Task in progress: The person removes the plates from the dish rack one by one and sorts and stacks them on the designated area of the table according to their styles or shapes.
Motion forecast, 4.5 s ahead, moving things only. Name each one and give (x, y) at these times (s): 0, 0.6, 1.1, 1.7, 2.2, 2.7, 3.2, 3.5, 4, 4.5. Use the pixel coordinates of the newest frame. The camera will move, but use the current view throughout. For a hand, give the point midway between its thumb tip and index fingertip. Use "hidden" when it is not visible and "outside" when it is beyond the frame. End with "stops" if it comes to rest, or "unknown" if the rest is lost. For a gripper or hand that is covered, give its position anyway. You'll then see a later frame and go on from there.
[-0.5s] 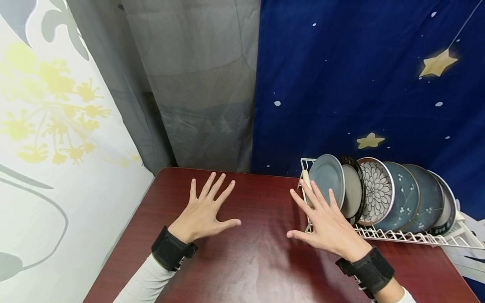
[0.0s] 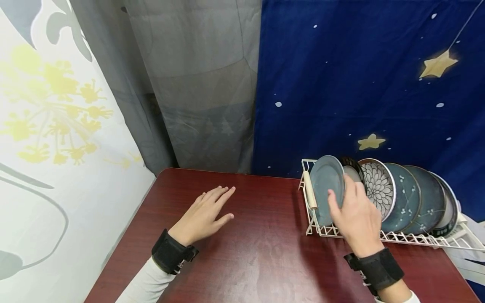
plain light blue plate: (327, 188) (328, 188) (328, 188) (337, 180) (350, 179) (340, 185) (316, 192) (303, 195) (290, 197) (280, 201)
left hand: (238, 202) (239, 210) (240, 212) (238, 210) (238, 209) (238, 208) (244, 199) (249, 194) (255, 191) (255, 191)
right hand: (339, 186) (344, 194) (344, 194) (359, 185) (376, 186) (370, 190) (348, 195) (336, 198) (322, 200) (313, 199)

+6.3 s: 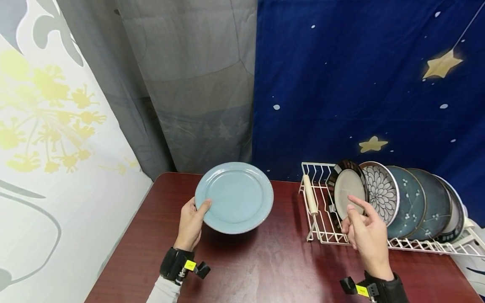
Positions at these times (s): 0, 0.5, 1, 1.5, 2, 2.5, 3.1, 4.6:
plain light blue plate: (234, 198) (220, 199) (210, 198) (202, 198) (195, 198) (189, 197) (186, 197) (183, 201)
left hand: (212, 196) (198, 199) (189, 200) (182, 201) (177, 203) (173, 204) (171, 204) (167, 208)
right hand: (353, 202) (374, 200) (373, 202) (370, 203) (368, 205) (368, 207) stops

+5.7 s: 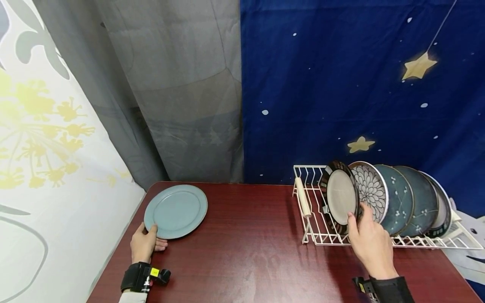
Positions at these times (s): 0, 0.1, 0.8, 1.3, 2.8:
cream plate with dark striped rim: (341, 197) (341, 197) (340, 197) (342, 198) (358, 190)
left hand: (151, 222) (149, 222) (171, 209) (186, 207) (197, 206)
right hand: (361, 208) (361, 208) (361, 202) (364, 201) (393, 201)

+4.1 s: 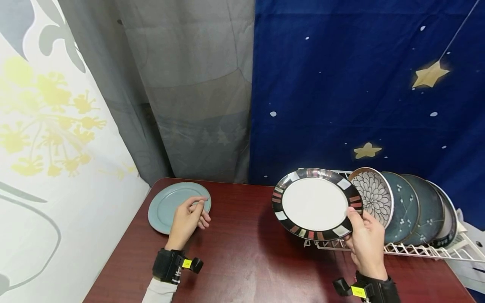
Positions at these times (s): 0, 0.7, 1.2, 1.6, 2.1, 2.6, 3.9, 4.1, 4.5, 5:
cream plate with dark striped rim: hidden (301, 206) (293, 207) (289, 207) (284, 207) (278, 207) (248, 194) (240, 193) (230, 191) (221, 192)

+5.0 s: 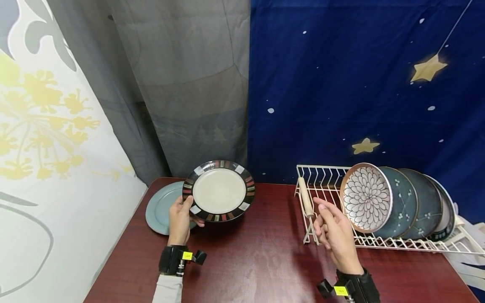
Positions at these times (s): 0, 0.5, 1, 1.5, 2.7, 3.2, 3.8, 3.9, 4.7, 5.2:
cream plate with dark striped rim: (219, 191) (209, 193) (201, 196) (193, 198) (183, 203) (181, 203) stops
left hand: (197, 197) (188, 199) (182, 202) (173, 205) (163, 210) (159, 210) (152, 212) (151, 212) (182, 191) (191, 193)
right hand: (323, 204) (323, 204) (324, 204) (325, 203) (324, 204) (324, 205) (323, 205) (323, 205) (327, 210) (369, 187)

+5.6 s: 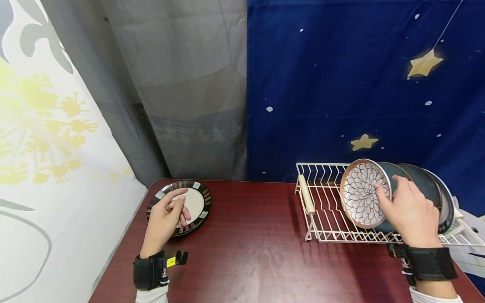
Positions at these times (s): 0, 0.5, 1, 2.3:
left hand: (190, 194) (193, 195) (194, 194) (201, 196)
right hand: (390, 182) (395, 194) (397, 198) (402, 193)

